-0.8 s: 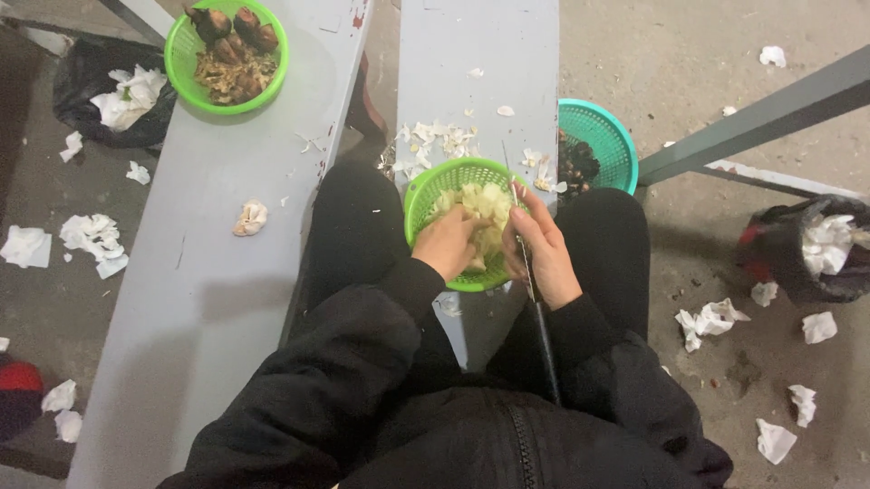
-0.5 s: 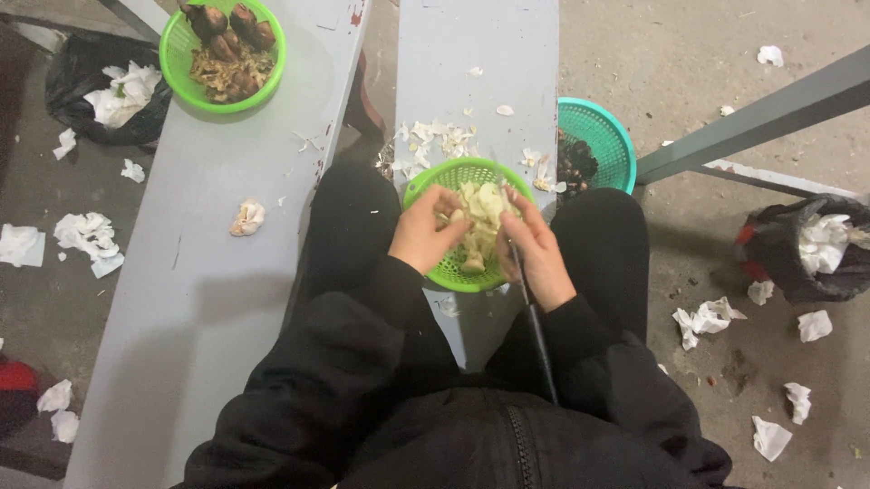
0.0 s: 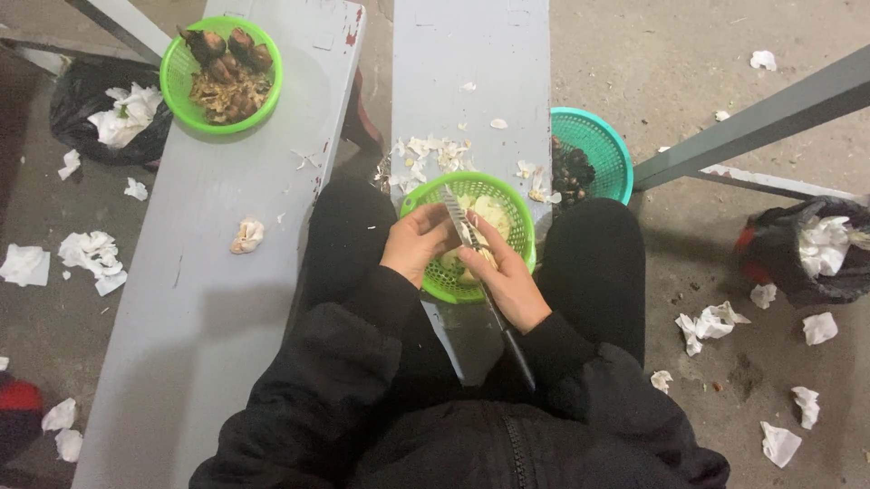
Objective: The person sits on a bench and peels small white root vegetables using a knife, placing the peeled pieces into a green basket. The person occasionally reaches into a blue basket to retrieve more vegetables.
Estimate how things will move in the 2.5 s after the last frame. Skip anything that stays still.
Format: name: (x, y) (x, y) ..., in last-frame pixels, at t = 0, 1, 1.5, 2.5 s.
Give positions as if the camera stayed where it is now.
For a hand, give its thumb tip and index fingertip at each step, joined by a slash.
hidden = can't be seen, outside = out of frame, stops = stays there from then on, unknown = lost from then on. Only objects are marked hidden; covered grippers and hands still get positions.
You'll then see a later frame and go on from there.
left hand: (458, 223)/(453, 206) (477, 236)/(477, 220) (471, 232)/(468, 220) (467, 225)/(468, 216)
right hand: (455, 251)/(465, 207) (479, 236)/(488, 210) (466, 231)/(483, 207) (457, 236)/(467, 208)

